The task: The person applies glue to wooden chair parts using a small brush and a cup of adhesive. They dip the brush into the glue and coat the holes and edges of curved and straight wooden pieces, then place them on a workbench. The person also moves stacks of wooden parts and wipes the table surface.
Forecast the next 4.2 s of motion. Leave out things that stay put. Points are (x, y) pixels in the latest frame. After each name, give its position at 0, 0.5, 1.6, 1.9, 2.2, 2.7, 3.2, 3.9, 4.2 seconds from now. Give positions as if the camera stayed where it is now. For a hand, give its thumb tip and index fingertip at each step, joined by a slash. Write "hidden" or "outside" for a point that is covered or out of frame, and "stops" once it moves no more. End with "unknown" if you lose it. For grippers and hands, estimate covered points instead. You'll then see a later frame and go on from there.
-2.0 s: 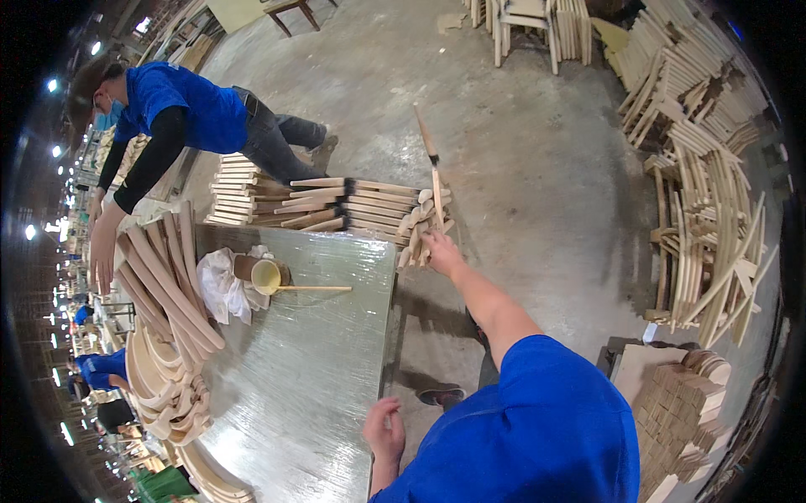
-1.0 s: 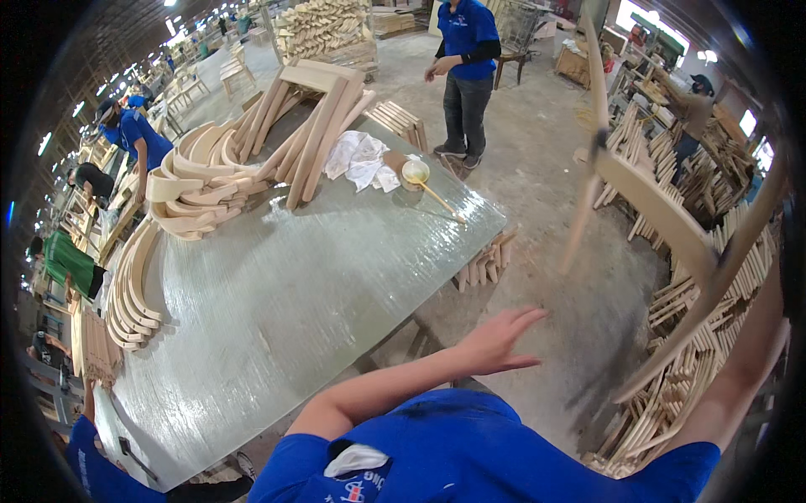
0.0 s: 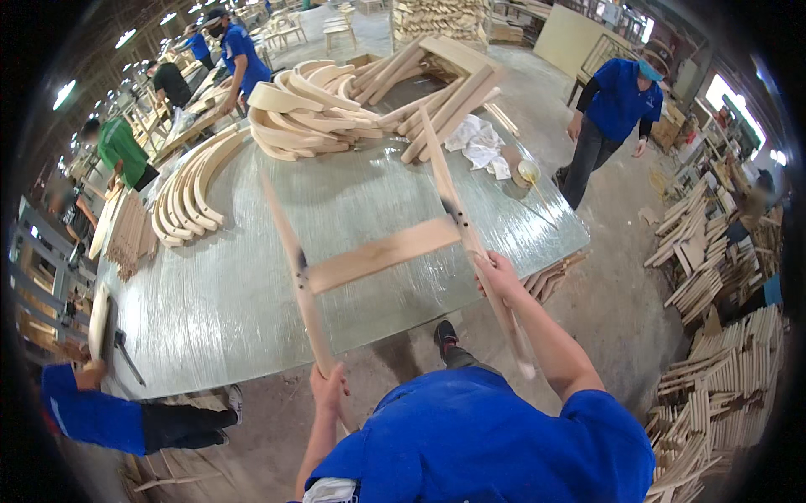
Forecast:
H-shaped wooden chair back frame: (382, 254) (411, 231) stops
U-shaped wooden chair leg frame: (456, 53) (456, 53) (387, 77) (196, 18) (293, 104) (390, 206) (389, 205) (396, 206) (396, 206)
left hand: (341, 364)/(336, 366) (374, 314)/(353, 297) (366, 205)/(342, 178) (303, 168)/(280, 166) (262, 292)/(264, 286) (338, 304)/(320, 292) (434, 195)/(427, 169) (449, 114)/(447, 91) (417, 101)/(414, 82)
right hand: (485, 254)/(479, 260) (483, 188)/(486, 182) (393, 41)/(394, 40) outside (473, 154)/(461, 149) (490, 243)/(493, 234) (527, 218)/(514, 221) (526, 233)/(521, 228) (526, 233)/(521, 228)

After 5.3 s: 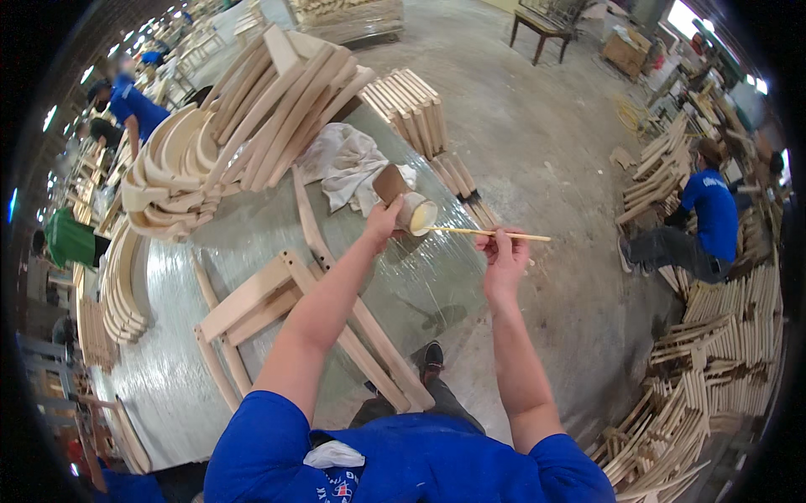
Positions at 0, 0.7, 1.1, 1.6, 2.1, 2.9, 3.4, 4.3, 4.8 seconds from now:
glue cup with cardboard base: (414, 213) (201, 405) (184, 431) (185, 392) (194, 360) (257, 447) (264, 452) (233, 440) (183, 397)
thin wooden glue brush: (489, 233) (214, 397) (184, 408) (187, 364) (186, 319) (170, 323) (172, 323) (170, 319) (168, 361)
left hand: (401, 195)/(401, 198) (191, 402)/(199, 385) (180, 432)/(183, 416) (184, 398)/(189, 385) (190, 369)/(201, 359) (244, 445)/(257, 436) (255, 453)/(264, 441) (221, 446)/(231, 432) (180, 406)/(186, 391)
right hand: (498, 231)/(498, 230) (218, 382)/(226, 378) (187, 391)/(195, 392) (197, 349)/(197, 347) (193, 304)/(197, 308) (178, 323)/(183, 318) (179, 321)/(183, 315) (176, 318)/(183, 311) (175, 355)/(185, 355)

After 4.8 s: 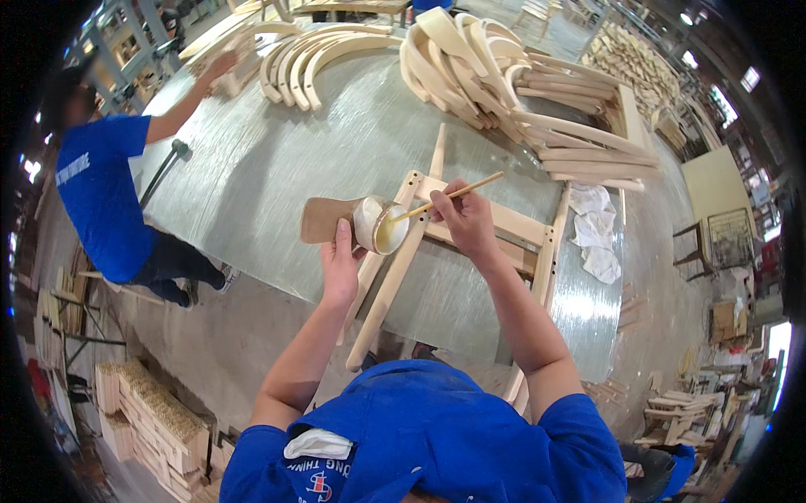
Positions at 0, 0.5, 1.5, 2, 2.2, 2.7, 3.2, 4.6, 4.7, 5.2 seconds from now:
glue cup with cardboard base: (374, 224) (381, 213) (364, 260) (361, 270) (363, 274) (369, 276) (365, 244) (338, 229) (340, 232) (339, 248)
thin wooden glue brush: (448, 196) (454, 213) (452, 200) (447, 191) (439, 194) (435, 196) (444, 205) (460, 204) (459, 208) (442, 205)
left hand: (339, 221)/(352, 214) (344, 211)/(361, 203) (332, 260)/(350, 256) (329, 271)/(347, 267) (330, 275)/(349, 269) (335, 275)/(350, 271) (334, 244)/(346, 239) (311, 234)/(328, 231) (310, 239)/(329, 235) (307, 254)/(326, 250)
right hand: (435, 193)/(440, 205) (461, 205)/(462, 211) (441, 202)/(448, 203) (441, 193)/(447, 194) (433, 197)/(439, 197) (429, 199)/(434, 200) (436, 208)/(442, 210) (457, 197)/(454, 201) stops

